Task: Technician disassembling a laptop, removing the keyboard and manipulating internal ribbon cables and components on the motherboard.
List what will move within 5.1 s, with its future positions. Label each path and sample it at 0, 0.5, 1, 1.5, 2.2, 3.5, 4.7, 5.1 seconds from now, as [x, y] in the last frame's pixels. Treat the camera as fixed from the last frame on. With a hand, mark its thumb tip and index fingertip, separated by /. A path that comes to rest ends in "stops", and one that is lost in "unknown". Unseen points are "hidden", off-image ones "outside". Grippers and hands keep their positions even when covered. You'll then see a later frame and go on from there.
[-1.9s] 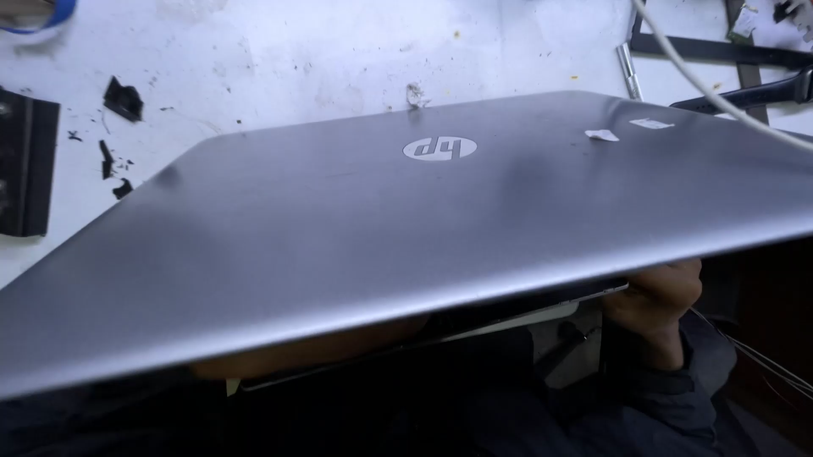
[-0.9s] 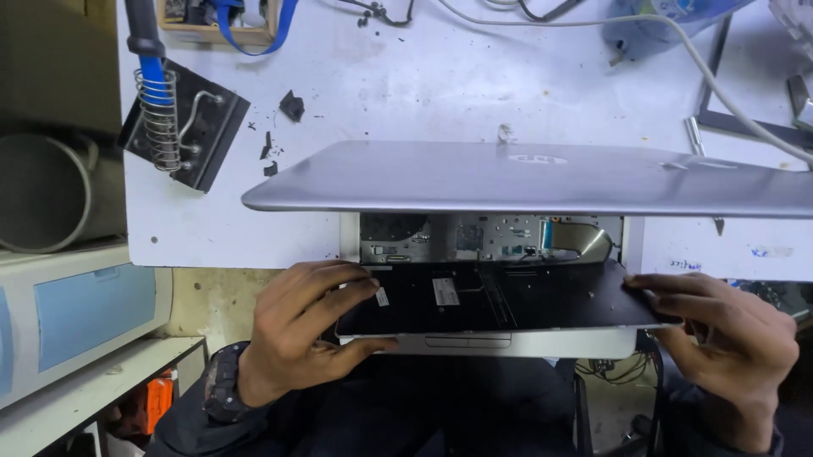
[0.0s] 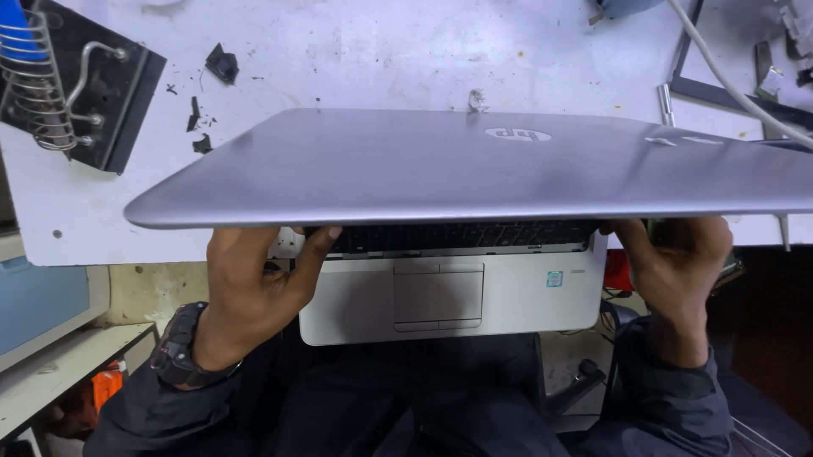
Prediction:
black laptop keyboard: [451, 235] [449, 223] [455, 221] [458, 220] [451, 217] [455, 226] [443, 200] [440, 194]
left hand: [327, 229]/[304, 235] [345, 238]/[301, 238] [356, 242]/[329, 196] [360, 234]/[333, 200] [306, 211]/[328, 191] [321, 238]/[314, 219] [490, 262]/[505, 190] [524, 257]/[557, 192]
right hand: [615, 204]/[631, 215] [612, 194]/[627, 195] [611, 196]/[625, 202] [570, 207]/[612, 216] [571, 208]/[576, 185] [566, 215]/[606, 239] [552, 221]/[543, 185] [609, 217]/[586, 189]

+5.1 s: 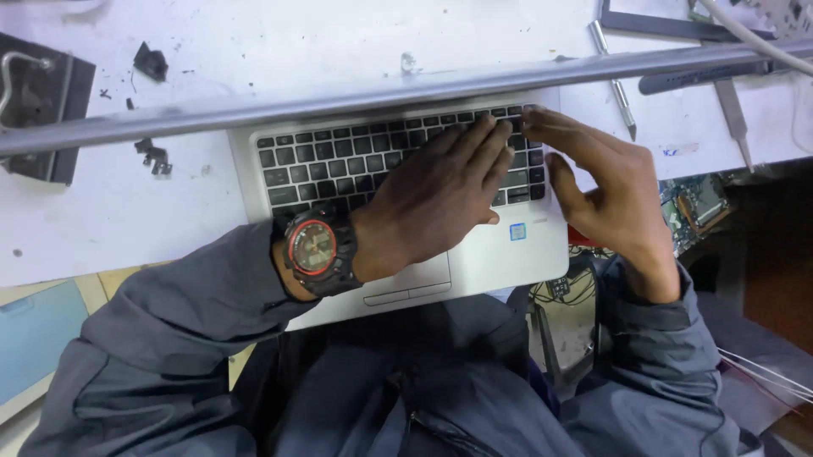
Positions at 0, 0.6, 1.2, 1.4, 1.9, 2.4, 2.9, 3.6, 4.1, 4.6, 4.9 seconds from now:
black laptop keyboard: [394, 165] [400, 163] [396, 163] [402, 166] stops
green screwdriver: hidden hidden hidden hidden hidden hidden [544, 214] [523, 283] [540, 271] [559, 258] [553, 240]
left hand: [488, 217]/[507, 146] [512, 199]/[535, 147] [518, 166]/[521, 155] [491, 230]/[508, 164] [435, 205]/[448, 155] [252, 188]/[279, 165] [214, 215]/[268, 170] [411, 301]/[429, 240] [423, 245]/[404, 159] [425, 238]/[432, 170] [449, 211]/[436, 171]
right hand: [552, 158]/[525, 134] [557, 186]/[537, 176] [551, 167]/[539, 169] [557, 175]/[534, 164] [491, 174]/[463, 153] [493, 174]/[446, 154] [520, 199]/[501, 174] [523, 265]/[490, 222] [537, 279]/[509, 209] [508, 261]/[517, 187] [510, 222]/[513, 188]

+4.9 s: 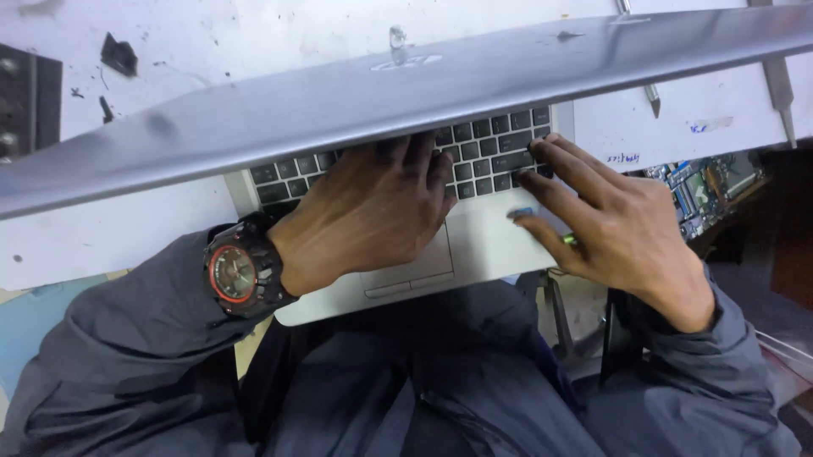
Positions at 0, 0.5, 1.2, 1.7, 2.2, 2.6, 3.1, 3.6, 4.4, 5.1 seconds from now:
silver HP laptop: [406, 180] [406, 180] [406, 180] [406, 180] [406, 180] [406, 180] [412, 201] [428, 435] [563, 447] [431, 260]
green screwdriver: [570, 239] hidden hidden hidden hidden hidden hidden hidden hidden [712, 142]
left hand: [456, 208]/[442, 162] [461, 203]/[467, 157] [332, 202]/[356, 162] [324, 200]/[316, 183] [321, 250]/[342, 223] [207, 233]/[179, 224] [135, 112]/[148, 107] [176, 311]/[152, 331] [301, 441]/[337, 419] [279, 314]/[306, 327]
right hand: [523, 218]/[527, 180] [532, 193]/[519, 153] [485, 197]/[443, 158] [465, 184]/[408, 156] [502, 190]/[452, 169] [623, 228]/[570, 186] [590, 248]/[558, 217] outside/[686, 453] outside [620, 145]/[632, 85]

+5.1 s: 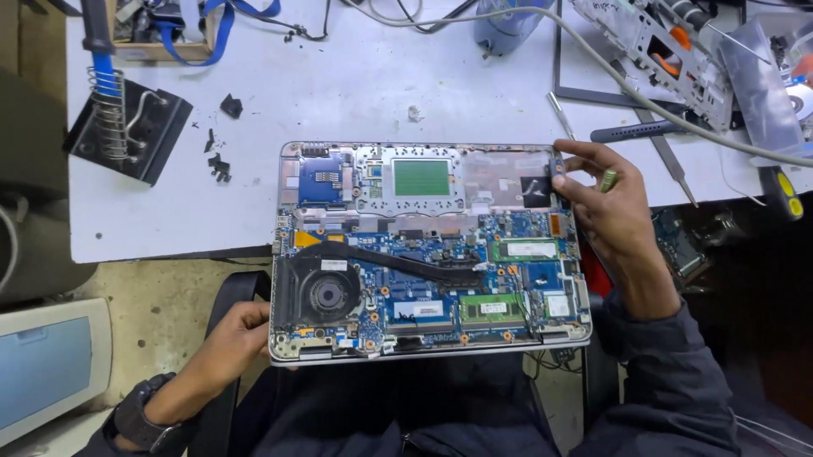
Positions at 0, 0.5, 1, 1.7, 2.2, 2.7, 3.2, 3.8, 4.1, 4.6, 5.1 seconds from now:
silver HP laptop: [428, 250] [416, 216] [416, 197] stops
green screwdriver: [608, 180] [581, 169] [692, 160] [658, 142] [635, 129] [555, 292] [528, 335] [541, 287] [579, 264] [605, 231] [591, 220]
small wireless card: hidden hidden hidden hidden [609, 95] [499, 255] [463, 304] [489, 253] [526, 229] [559, 196] [547, 194]
left hand: [294, 319]/[314, 338] [279, 302]/[300, 311] unknown
right hand: [554, 184]/[556, 149] [539, 164]/[533, 143] [658, 145]/[661, 119] [628, 79]/[641, 103] [619, 96]/[615, 95] [518, 272]/[510, 246] [487, 346]/[473, 318] [495, 276]/[500, 243] [529, 245]/[540, 216] [562, 210]/[566, 187] [554, 204]/[552, 183]

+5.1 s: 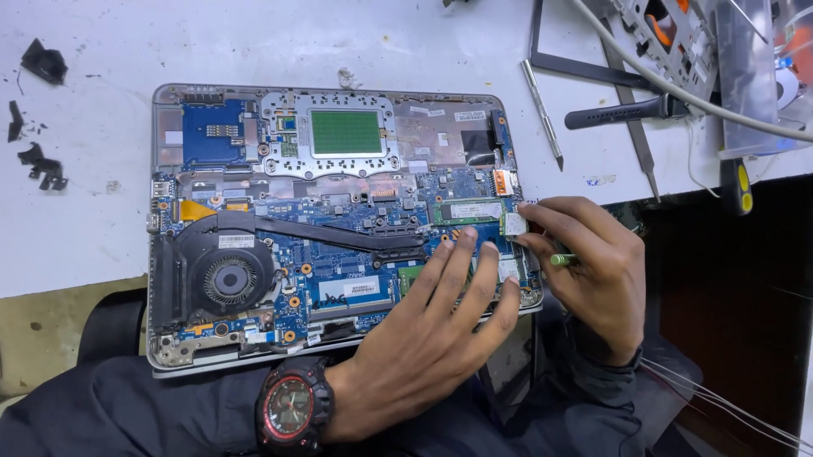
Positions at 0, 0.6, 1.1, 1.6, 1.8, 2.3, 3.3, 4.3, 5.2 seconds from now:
green screwdriver: [563, 259] [571, 254] [585, 262] [599, 241] [583, 204] [613, 225] [557, 258] [556, 263] [544, 260]
small wireless card: [514, 225] [523, 218] [538, 220] [562, 195] [557, 173] [542, 167] stops
left hand: [489, 319]/[509, 284] [509, 337]/[511, 307] [494, 315]/[496, 281] [487, 309]/[496, 284] [488, 311]/[497, 285] [487, 312]/[496, 281] [484, 307]/[491, 273] stops
right hand: [520, 231]/[521, 206] [528, 225]/[531, 202] [536, 228]/[549, 207] [557, 204]/[571, 190] [551, 187]/[567, 173] [590, 222]/[591, 203] [531, 260]/[571, 243] [528, 258]/[577, 251] [539, 262]/[575, 244]

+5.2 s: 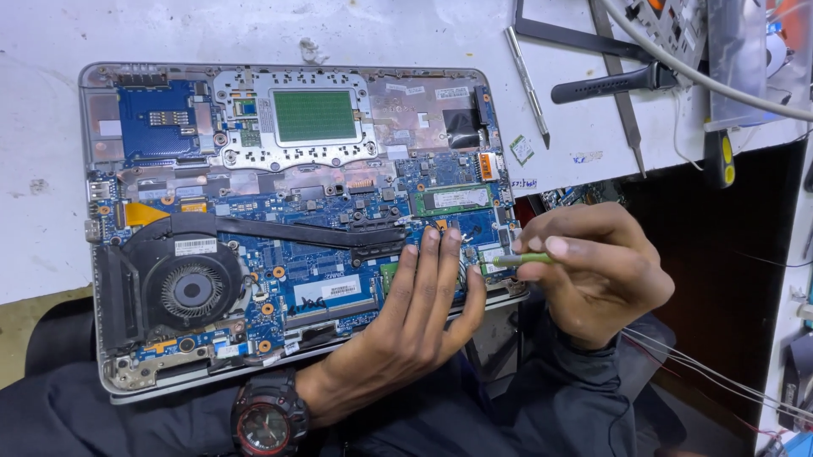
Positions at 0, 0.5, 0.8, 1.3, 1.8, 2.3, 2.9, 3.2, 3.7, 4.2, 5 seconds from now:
green screwdriver: [526, 259] [524, 260] [527, 258] [533, 248] [543, 251] [642, 160] [631, 147] [659, 172] [530, 265] [528, 291] [546, 179]
small wireless card: [490, 259] [490, 259] [490, 259] [490, 259] [490, 259] [490, 259] [490, 259] [490, 259] [495, 258] [490, 280] [578, 129]
left hand: [467, 309]/[472, 269] [469, 309]/[476, 267] [474, 310]/[500, 273] [471, 311]/[493, 266] [469, 310]/[490, 265] [465, 307]/[492, 272] [466, 305]/[492, 269] [465, 307]/[492, 269] [475, 308]/[467, 288] stops
right hand: [521, 260]/[559, 242] [538, 277]/[557, 246] [545, 276]/[560, 246] [520, 261]/[567, 223] [536, 259]/[589, 221] [645, 153]/[667, 158] [652, 145]/[649, 140] [681, 173]/[670, 160] [496, 277]/[493, 237] [491, 292]/[492, 255] [518, 159]/[529, 140]

